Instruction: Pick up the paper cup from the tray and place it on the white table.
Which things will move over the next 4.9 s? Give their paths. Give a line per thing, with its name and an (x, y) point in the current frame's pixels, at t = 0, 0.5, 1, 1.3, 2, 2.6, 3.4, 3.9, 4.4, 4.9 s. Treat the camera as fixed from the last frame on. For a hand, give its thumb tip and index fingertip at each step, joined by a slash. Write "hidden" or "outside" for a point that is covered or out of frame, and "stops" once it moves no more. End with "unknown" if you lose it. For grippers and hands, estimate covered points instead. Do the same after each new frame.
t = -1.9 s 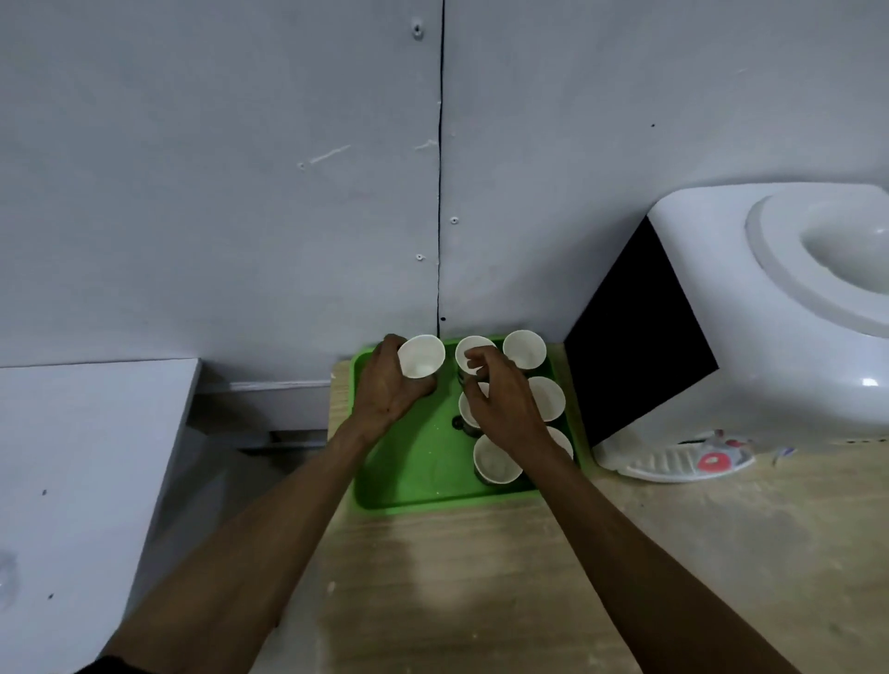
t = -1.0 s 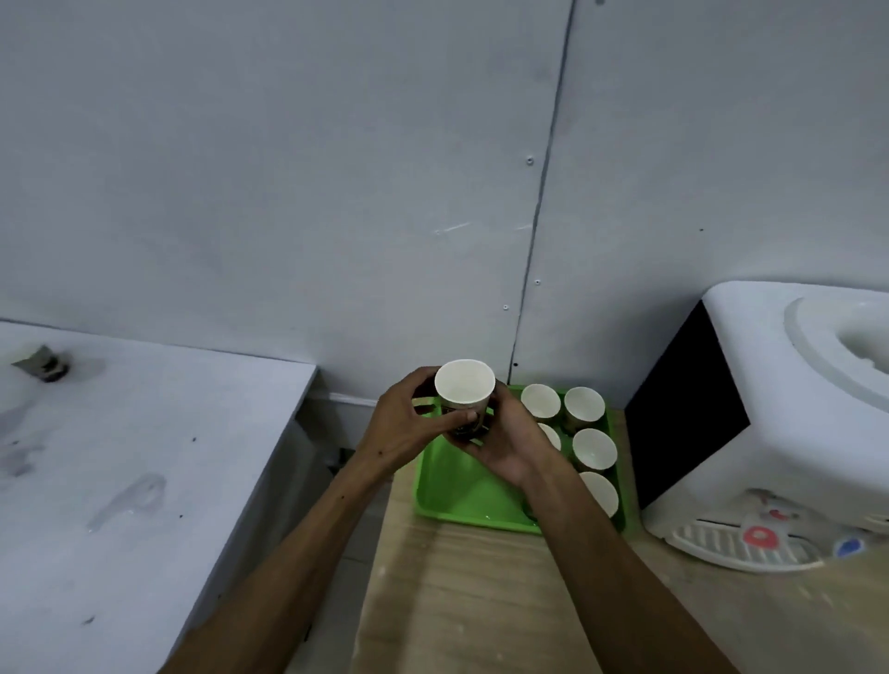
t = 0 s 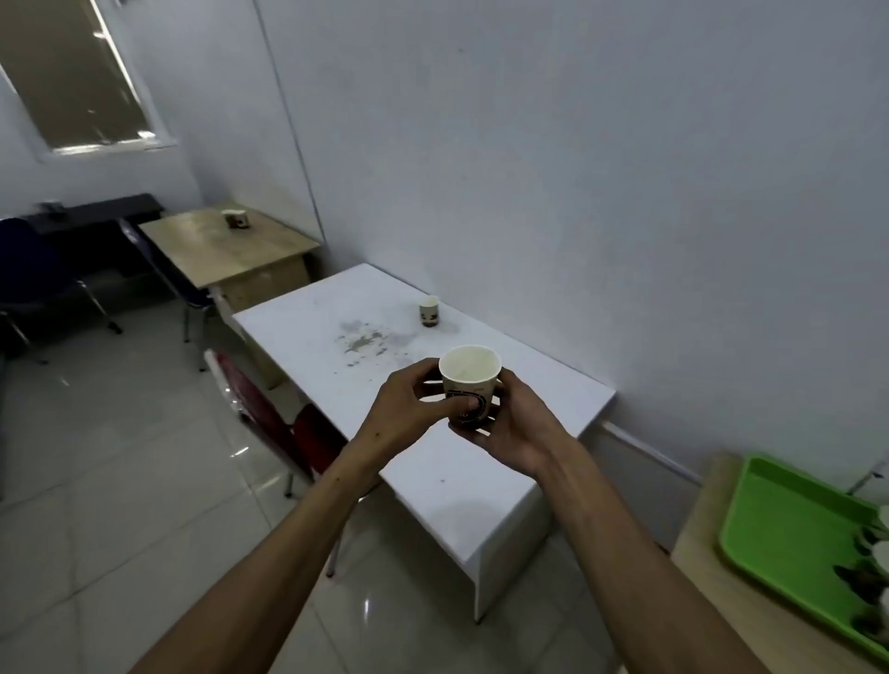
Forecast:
printed paper cup: (469, 384) (324, 351) (315, 273) (334, 263) (406, 298) (430, 320) stops
left hand: (475, 403)/(466, 369) (319, 361)/(317, 334) (312, 278)/(312, 262) (326, 267)/(332, 251) (388, 292)/(398, 286) (413, 306)/(419, 306) (415, 312)/(422, 311) (401, 288)/(409, 289) (377, 286)/(391, 275) (436, 347)/(461, 326)
right hand: (482, 370)/(462, 384) (347, 325)/(334, 343) (303, 256)/(312, 258) (317, 254)/(336, 248) (391, 295)/(411, 289) (415, 320)/(433, 313) (422, 320)/(451, 311) (421, 294)/(434, 290) (390, 278)/(406, 271) (452, 361)/(487, 350)

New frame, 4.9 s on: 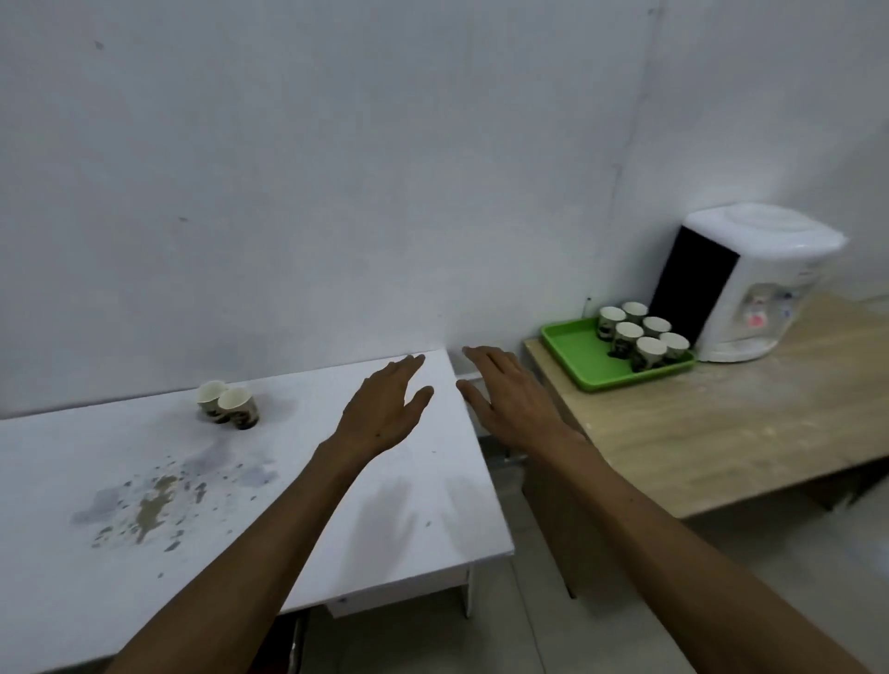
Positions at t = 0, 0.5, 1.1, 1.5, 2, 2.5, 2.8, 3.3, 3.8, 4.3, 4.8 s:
printed paper cup: (647, 354) (647, 354) (647, 354) (647, 354) (646, 352) (646, 352) (653, 336) (651, 305) (608, 315) (537, 418) (375, 501)
left hand: (427, 384)/(418, 352) (642, 367)/(626, 345) (668, 343)/(654, 333) (649, 338)/(639, 335) (645, 344)/(635, 344) (642, 346)/(633, 346) (641, 338)/(640, 340) (645, 298)/(651, 315) (610, 307)/(608, 321) (542, 423)/(536, 436) (366, 516)/(380, 517)
right hand: (464, 381)/(470, 352) (683, 371)/(689, 339) (700, 349)/(705, 329) (674, 344)/(678, 331) (651, 354)/(655, 337) (659, 359)/(657, 343) (663, 340)/(660, 323) (669, 297)/(658, 277) (636, 310)/(614, 282) (580, 414)/(542, 372) (406, 503)/(375, 456)

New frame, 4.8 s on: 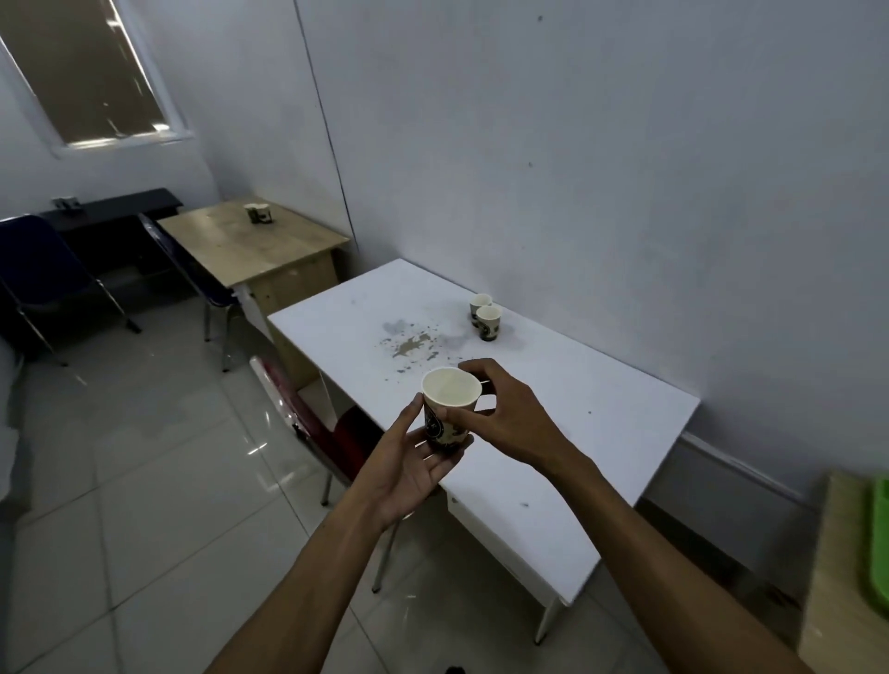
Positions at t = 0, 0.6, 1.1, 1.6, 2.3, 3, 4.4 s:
printed paper cup: (449, 406) (398, 312) (417, 290) (439, 291) (458, 309) stops
left hand: (428, 401)/(451, 424) (382, 303)/(400, 330) (403, 290)/(410, 285) (444, 291)/(435, 280) (462, 310)/(454, 299) (465, 313)/(458, 302) (460, 311)/(447, 297)
right hand: (442, 408)/(459, 370) (384, 303)/(402, 285) (405, 288)/(424, 275) (445, 297)/(453, 278) (483, 299)/(494, 290) (493, 314)/(501, 312) (481, 317)/(490, 321)

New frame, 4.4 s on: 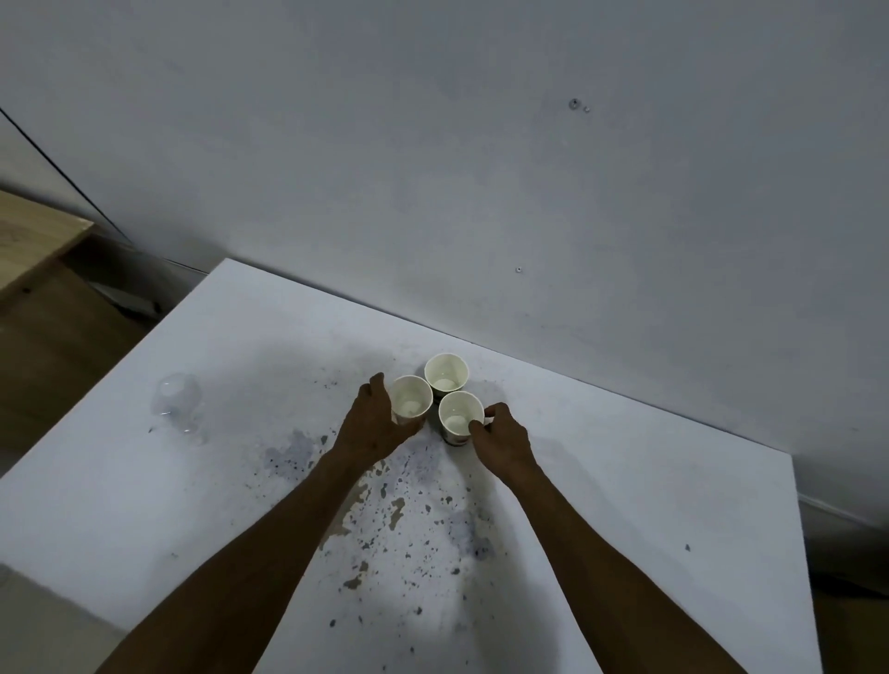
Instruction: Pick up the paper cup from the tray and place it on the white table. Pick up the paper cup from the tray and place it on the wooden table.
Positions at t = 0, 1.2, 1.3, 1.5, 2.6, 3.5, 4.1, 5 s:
left hand: (428, 425)/(381, 381) outside outside outside outside outside outside unknown
right hand: (472, 426)/(483, 420) outside outside outside outside outside outside unknown

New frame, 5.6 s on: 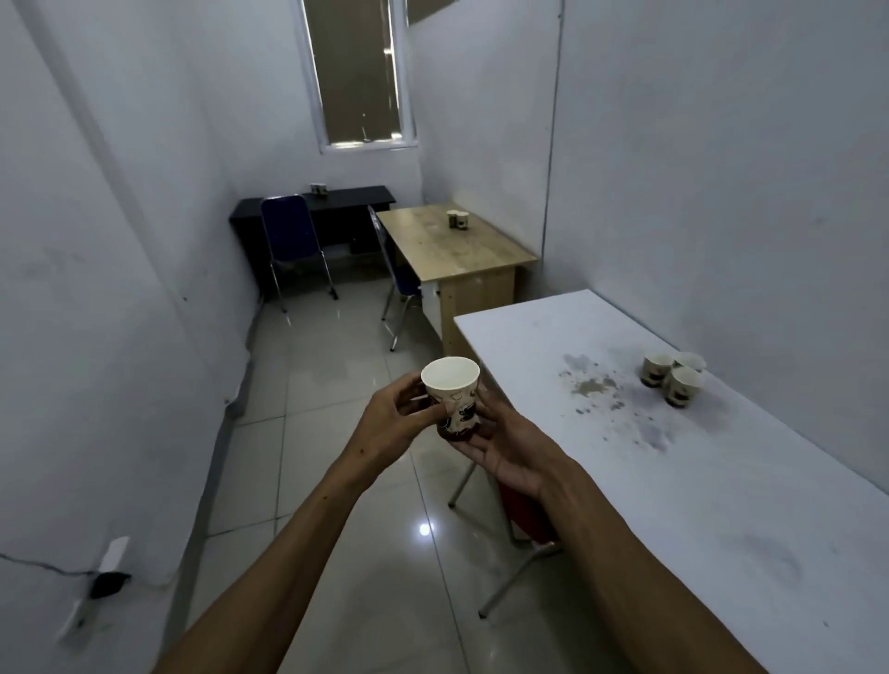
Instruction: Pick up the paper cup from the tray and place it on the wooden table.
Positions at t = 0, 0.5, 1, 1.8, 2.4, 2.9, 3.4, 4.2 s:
printed paper cup: (453, 395) (364, 276) (344, 219) (365, 184) (392, 182) (427, 188) (449, 208) (451, 209)
left hand: (449, 407)/(440, 372) (360, 279)/(355, 261) (341, 224)/(342, 212) (359, 189)/(364, 182) (390, 185)/(394, 183) (427, 195)/(431, 198) (446, 210)/(449, 214) (447, 214)/(449, 217)
right hand: (475, 389)/(455, 399) (381, 275)/(371, 290) (351, 220)/(348, 229) (363, 193)/(368, 190) (390, 190)/(400, 185) (426, 196)/(438, 197) (446, 217)/(459, 218) (446, 220)/(461, 222)

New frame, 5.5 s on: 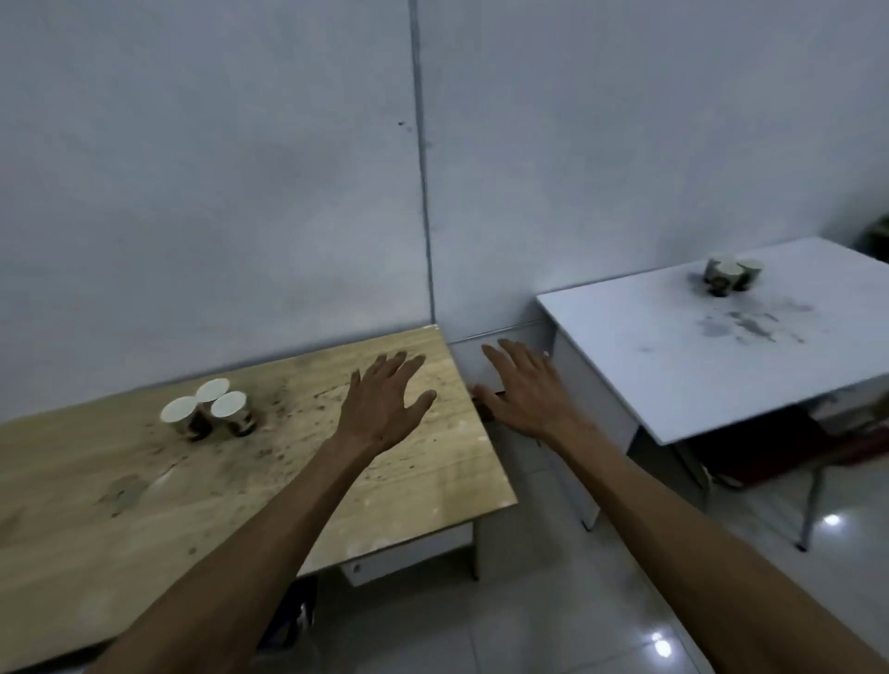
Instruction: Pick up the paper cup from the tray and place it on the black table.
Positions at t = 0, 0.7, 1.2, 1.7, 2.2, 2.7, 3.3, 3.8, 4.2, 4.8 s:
left hand: (432, 389)/(421, 352) outside outside outside outside outside outside outside outside outside
right hand: (472, 383)/(487, 344) outside outside outside outside outside outside outside outside outside

